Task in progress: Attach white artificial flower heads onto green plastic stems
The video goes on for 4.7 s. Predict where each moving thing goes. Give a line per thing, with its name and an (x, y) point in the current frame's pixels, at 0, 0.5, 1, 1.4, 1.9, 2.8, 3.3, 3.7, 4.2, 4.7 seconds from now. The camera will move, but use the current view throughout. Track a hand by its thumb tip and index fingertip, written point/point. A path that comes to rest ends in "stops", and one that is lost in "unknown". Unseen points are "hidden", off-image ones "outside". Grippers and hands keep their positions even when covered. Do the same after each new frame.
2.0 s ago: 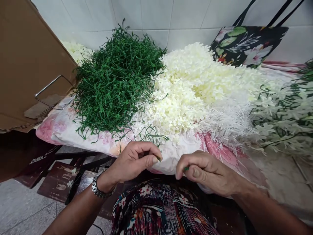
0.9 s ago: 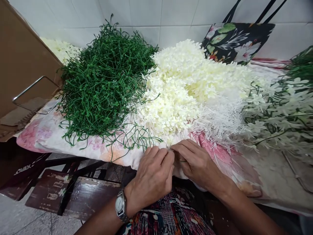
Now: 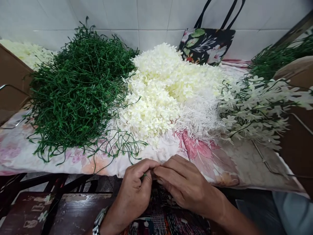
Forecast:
green plastic stem: (145, 175) (141, 163) (138, 152) (139, 160) (142, 160) (150, 166) (148, 172) (152, 171) (153, 170) (149, 167)
white flower head: hidden hidden (156, 152) (158, 160) (160, 159) (174, 162) (167, 164) (162, 161) stops
thin white plastic stamen: hidden hidden (172, 158) (162, 159) (166, 159) (181, 160) (172, 163) (167, 163) (162, 161) (166, 159)
left hand: (151, 167)/(163, 169) (150, 149)/(157, 149) (157, 148)/(155, 149) (158, 159)/(157, 158) (160, 158)/(160, 159) (158, 162)/(164, 155) (160, 164)/(168, 168) (157, 164)/(163, 175) (154, 164)/(157, 176) (154, 163)/(160, 173)
right hand: (165, 173)/(158, 174) (184, 144)/(185, 150) (180, 158)/(177, 163) (169, 163)/(162, 168) (165, 166)/(161, 157) (176, 161)/(175, 162) (170, 164)/(169, 166) (168, 161)/(164, 165) (162, 160)/(161, 165) (162, 161)/(159, 160)

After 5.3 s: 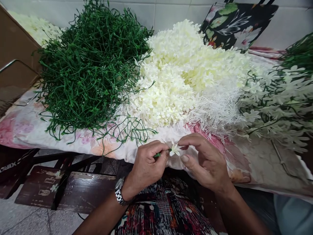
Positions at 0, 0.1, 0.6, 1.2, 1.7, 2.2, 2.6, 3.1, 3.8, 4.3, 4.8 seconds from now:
green plastic stem: (158, 155) (159, 156) (165, 163) (166, 161) (161, 156) hidden hidden hidden hidden (152, 140) (155, 142)
white flower head: (174, 149) (174, 150) (178, 154) (176, 154) (181, 162) (173, 165) (166, 168) (165, 170) (163, 174) (147, 170) (152, 175)
white flower head: hidden hidden hidden hidden hidden hidden hidden hidden (170, 140) (170, 139) (175, 146)
thin white plastic stamen: (180, 148) (181, 150) (184, 153) (180, 153) (178, 159) (175, 165) (172, 171) (170, 174) (167, 177) hidden hidden
thin white plastic stamen: hidden hidden hidden hidden hidden hidden hidden hidden hidden (186, 134) (181, 146)
left hand: (165, 150)/(172, 157) (165, 151)/(172, 158) (167, 154)/(175, 160) (167, 153)/(174, 160) (160, 150)/(173, 145) (171, 156)/(182, 159) (159, 130)/(166, 134) (156, 111)/(159, 116) (167, 139)/(175, 138) (171, 139)/(168, 139) (176, 144)/(175, 143)
right hand: (180, 155)/(179, 147) (180, 153)/(179, 150) (181, 154)/(179, 157) (179, 153)/(177, 157) (186, 162)/(183, 160) (183, 157)/(177, 161) (194, 126)/(193, 133) (197, 129)/(195, 136) (197, 134)/(193, 141) (193, 137)/(193, 141) (179, 147)/(180, 147)

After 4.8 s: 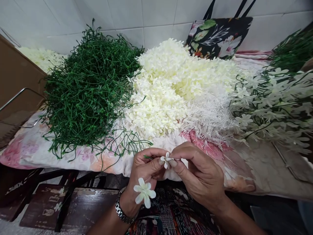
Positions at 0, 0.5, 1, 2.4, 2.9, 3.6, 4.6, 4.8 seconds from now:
green plastic stem: (148, 157) (147, 164) (148, 165) hidden hidden (162, 159) hidden hidden
white flower head: (145, 192) (152, 204) (159, 204) (173, 192) (174, 189) (158, 207) stops
white flower head: (167, 160) (166, 164) (167, 164) (167, 159) (164, 157) (168, 158) (163, 153) (162, 153)
left hand: (167, 158)/(167, 156) (169, 163)/(168, 160) (168, 161)/(167, 163) (163, 159)/(168, 173) (161, 160)/(159, 174) (162, 160)/(167, 170) (160, 157)/(159, 171) (162, 157)/(167, 168)
right hand: (171, 160)/(171, 161) (171, 165)/(168, 165) (171, 167)/(165, 160) (171, 159)/(170, 162) (169, 158)/(167, 162) (171, 160)/(169, 156) (168, 155)/(167, 162) (169, 155)/(169, 162)

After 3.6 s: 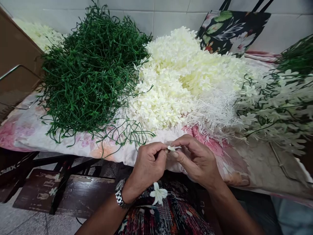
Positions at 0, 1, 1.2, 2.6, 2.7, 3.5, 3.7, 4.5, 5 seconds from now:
green plastic stem: hidden hidden hidden (141, 134) (141, 134) (156, 134) (167, 121) (175, 143) (151, 151)
white flower head: (171, 149) (166, 144) (165, 143) hidden hidden hidden hidden hidden hidden
left hand: (164, 151)/(169, 161) (163, 148)/(161, 160) (165, 148)/(169, 158) (126, 135)/(134, 132) (129, 136)/(134, 131) (135, 135)/(145, 137) (125, 135)/(137, 136) (160, 142)/(177, 135) (162, 110)/(166, 111)
right hand: (174, 151)/(173, 147) (171, 145)/(170, 152) (173, 146)/(172, 152) (153, 132)/(153, 138) (154, 132)/(155, 138) (172, 134)/(171, 139) (182, 127)/(179, 133) (191, 143)/(181, 140) (191, 130)/(187, 138)

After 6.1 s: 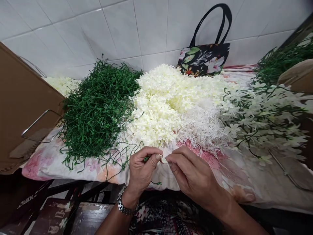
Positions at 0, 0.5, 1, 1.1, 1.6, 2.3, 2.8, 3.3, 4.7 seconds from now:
green plastic stem: (146, 159) (146, 162) (147, 165) (149, 165) (150, 166) (144, 167) (149, 170) (150, 169) (163, 170)
white flower head: (163, 159) (160, 161) (162, 163) (162, 163) (163, 165) (160, 167) (163, 169) (165, 167) (167, 169)
left hand: (160, 154)/(161, 154) (163, 162)/(159, 160) (161, 162)/(162, 163) (161, 162)/(163, 164) (163, 163)/(164, 165) (161, 164)/(159, 166) (163, 166)/(164, 169) (162, 167)/(164, 170) (159, 171)/(167, 172)
right hand: (172, 161)/(165, 164) (169, 165)/(163, 167) (168, 164)/(164, 170) (169, 164)/(163, 169) (168, 166)/(164, 169) (165, 170)/(160, 165) (166, 168)/(165, 171) (165, 168)/(164, 168) (170, 167)/(167, 172)

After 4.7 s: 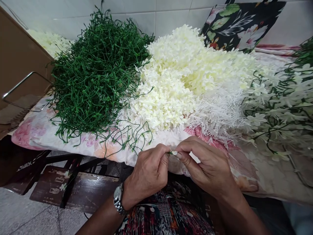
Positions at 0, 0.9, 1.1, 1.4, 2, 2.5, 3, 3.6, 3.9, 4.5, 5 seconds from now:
green plastic stem: (169, 153) (168, 150) (167, 150) (166, 151) (163, 153) (155, 154) (154, 161) (159, 162) (157, 159) (157, 157) (158, 162)
white flower head: (175, 153) (172, 150) (171, 149) (169, 149) (171, 152) (167, 154) (167, 159) (166, 157) (164, 156) stops
left hand: (165, 154)/(174, 156) (165, 151)/(170, 158) (165, 151)/(170, 157) (165, 150)/(170, 156) (164, 151)/(169, 155) (166, 154)/(167, 158) (165, 157)/(168, 164) (160, 158)/(170, 159) (165, 161)/(171, 161) (163, 154)/(172, 159) (163, 156)/(173, 154)
right hand: (179, 152)/(176, 156) (174, 148)/(173, 153) (173, 148)/(172, 153) (171, 148)/(171, 152) (175, 154)/(172, 153) (173, 160)/(169, 159) (175, 161)/(171, 160) (172, 160)/(167, 161) (171, 160)/(166, 161) (172, 161)/(163, 161) (171, 156)/(167, 156)

